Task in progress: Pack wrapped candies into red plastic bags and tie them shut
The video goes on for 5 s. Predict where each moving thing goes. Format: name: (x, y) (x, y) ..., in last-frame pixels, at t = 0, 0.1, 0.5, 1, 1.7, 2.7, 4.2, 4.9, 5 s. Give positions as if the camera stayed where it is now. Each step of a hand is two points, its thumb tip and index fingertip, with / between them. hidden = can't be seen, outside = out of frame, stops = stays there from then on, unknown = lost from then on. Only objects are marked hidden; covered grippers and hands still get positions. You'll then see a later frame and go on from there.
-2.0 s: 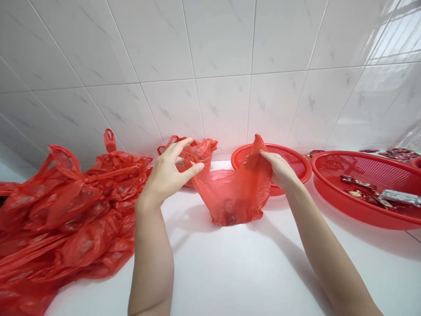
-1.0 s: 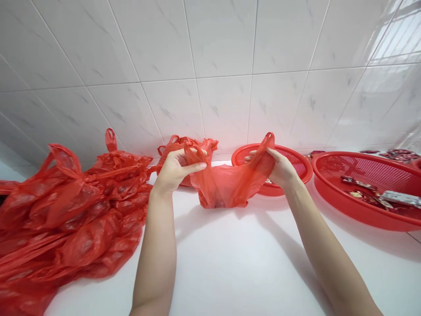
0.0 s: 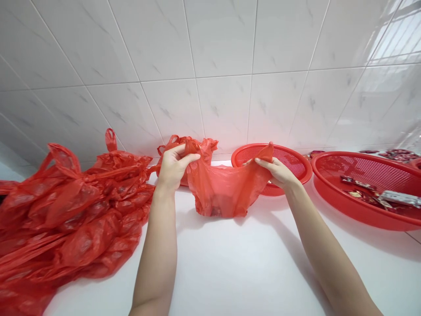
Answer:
red plastic bag: (225, 190) (228, 185) (237, 195) (241, 207) (239, 207) (237, 208) (235, 209) (231, 207) (231, 208)
left hand: (201, 154)/(199, 153) (200, 153)/(198, 151) (218, 162)/(217, 156) (239, 171)/(238, 176) (237, 174)/(232, 160) (227, 176)/(227, 174) (240, 177)/(232, 186) (234, 171)/(229, 180) (234, 170)/(230, 179)
right hand: (254, 158)/(250, 162) (258, 150)/(252, 157) (242, 158)/(243, 172) (233, 184)/(243, 190) (233, 175)/(238, 188) (231, 174)/(235, 185) (242, 185)/(239, 179) (236, 177)/(230, 180) (236, 177)/(231, 181)

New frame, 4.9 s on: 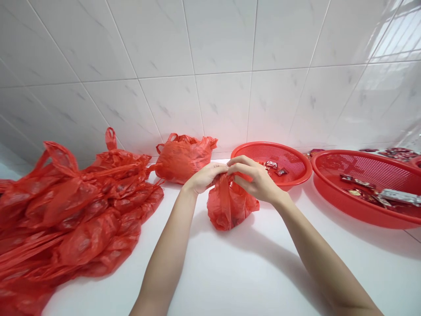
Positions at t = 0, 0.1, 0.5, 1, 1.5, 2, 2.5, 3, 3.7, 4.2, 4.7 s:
red plastic bag: (230, 205) (230, 207) (229, 207) (230, 202) (232, 203) (232, 201) (232, 190) (232, 205) (240, 217) (261, 216) (256, 213)
left hand: (234, 169)/(229, 179) (233, 168)/(230, 178) (228, 179)/(224, 175) (223, 176)/(217, 171) (220, 160)/(215, 152) (210, 154)/(208, 149) (201, 157)/(203, 151) (211, 153)/(209, 148) (261, 189)/(253, 147) (274, 192)/(273, 183) (277, 196)/(273, 193)
right hand: (235, 175)/(229, 178) (236, 175)/(230, 179) (245, 194)/(247, 200) (258, 211)/(259, 214) (248, 172)/(252, 172) (260, 171)/(261, 176) (275, 183)/(279, 192) (264, 178)/(260, 182) (250, 168)/(246, 160) (274, 152)/(276, 147) (271, 150)/(276, 147)

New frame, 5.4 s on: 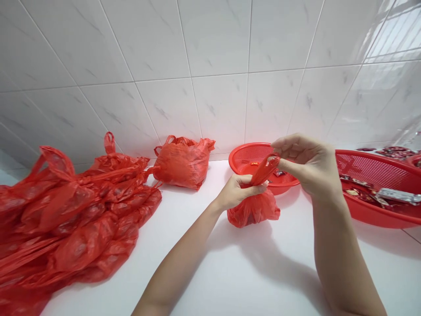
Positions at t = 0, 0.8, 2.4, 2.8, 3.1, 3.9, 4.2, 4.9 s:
red plastic bag: (254, 205) (202, 184) hidden (126, 179) stops
red bag stuffed with spare bags: (183, 162) (183, 162) (183, 162) (183, 162) (183, 162) (191, 165) (193, 173) (196, 180)
left hand: (269, 188)/(269, 188) (209, 147)/(210, 156) unknown
right hand: (269, 157)/(273, 150) (289, 164)/(285, 152) (254, 296)/(236, 262) (253, 299)/(235, 262) (253, 300)/(233, 261) (255, 301)/(233, 258) (254, 300)/(232, 258) (240, 271)/(236, 251)

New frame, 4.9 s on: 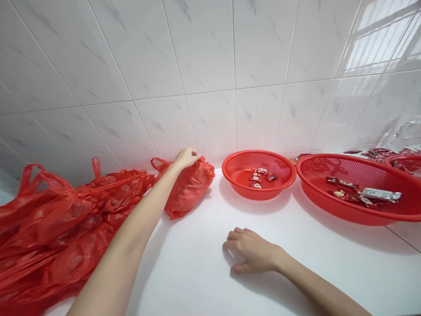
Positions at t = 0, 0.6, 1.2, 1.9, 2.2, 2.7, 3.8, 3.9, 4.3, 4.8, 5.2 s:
red plastic bag: (199, 162) (198, 145) (235, 177) (226, 191) (222, 195) (232, 218) (244, 213) (254, 211) (254, 221) (245, 215) (244, 217)
red bag stuffed with spare bags: (189, 188) (171, 185) stops
small red plastic basket: (259, 174) (259, 174) (259, 174) (259, 174) (259, 174) (259, 174) (261, 153) (262, 152) (258, 157) (249, 146) (249, 141)
bunch of wrapped candies: (260, 177) (260, 177) (260, 177) (260, 177) (260, 177) (260, 177) (260, 159) (261, 160) (263, 170) (260, 170) (255, 177)
left hand: (198, 159)/(198, 162) (190, 133)/(189, 128) (215, 195)/(214, 182) (219, 183)/(217, 188) (201, 175)/(202, 183) (217, 191)/(225, 199) (250, 200)/(245, 183) (254, 201)/(245, 181) (235, 203)/(235, 191) (212, 202)/(217, 202) (209, 214)/(223, 198)
right hand: (233, 277)/(230, 257) (228, 228)/(224, 218) (245, 199)/(255, 176) (244, 201)/(249, 181) (255, 202)/(253, 194) (258, 185)/(264, 207) (258, 180)/(253, 183) (257, 179)/(253, 182) (262, 187)/(265, 187) (264, 188)/(265, 185) (265, 188)/(267, 184)

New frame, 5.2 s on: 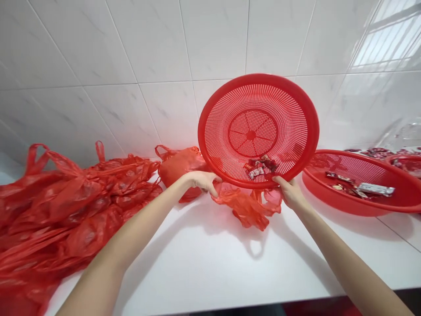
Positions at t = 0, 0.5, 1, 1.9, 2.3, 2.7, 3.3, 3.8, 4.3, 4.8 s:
red plastic bag: (249, 204) (247, 204) (239, 201) (233, 206) (233, 203) (241, 204) (236, 206) (233, 207) (236, 220) (236, 224)
small red plastic basket: (258, 132) (245, 142) (282, 120) (269, 156) (277, 159) (282, 162) stops
bunch of wrapped candies: (261, 167) (244, 190) (238, 204) (232, 204) (232, 207) (240, 207) (236, 203) (232, 205) (232, 211) (231, 206)
left hand: (216, 200)/(228, 187) (215, 199)/(230, 193) (209, 203)/(222, 185) (205, 207)/(217, 186) (210, 203)/(221, 178) (223, 198)/(230, 173) (222, 196)/(227, 183) (219, 195)/(223, 179) (225, 210)/(231, 207) (227, 212)/(223, 212)
right hand: (271, 177)/(272, 174) (272, 178)/(270, 176) (286, 171)/(287, 174) (284, 183)/(282, 186) (273, 174)/(270, 177) (274, 170)/(269, 176) (242, 209)/(244, 181) (253, 203)/(248, 172) (253, 196)/(245, 197) (258, 216)/(253, 222)

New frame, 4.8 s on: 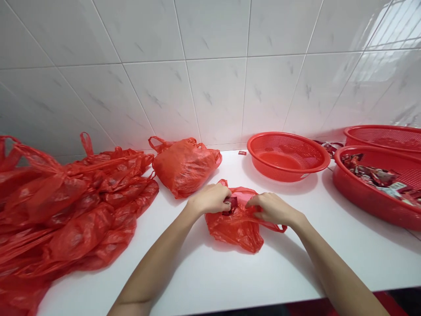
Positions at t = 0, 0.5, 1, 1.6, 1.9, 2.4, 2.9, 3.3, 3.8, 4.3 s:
red plastic bag: (237, 221) (234, 198) (234, 195) (236, 194) (237, 184) (233, 195) (227, 194) (229, 197) (229, 196) (237, 196)
bunch of wrapped candies: (232, 206) (226, 198) hidden hidden hidden hidden hidden hidden hidden hidden
left hand: (227, 209)/(223, 209) (204, 180)/(217, 167) (209, 167)/(218, 156) (204, 163)/(209, 151) (194, 154)/(199, 142) (241, 171)/(241, 166) (217, 151)/(213, 168) (233, 169)/(225, 173) (206, 168)/(211, 157) (233, 180)/(232, 191)
right hand: (260, 212)/(255, 219) (264, 190)/(258, 193) (272, 173)/(271, 168) (286, 172)/(279, 152) (299, 139)/(299, 117) (244, 174)/(236, 146) (229, 209)/(212, 175) (231, 177)/(230, 139) (266, 145)/(270, 143) (268, 151)/(273, 152)

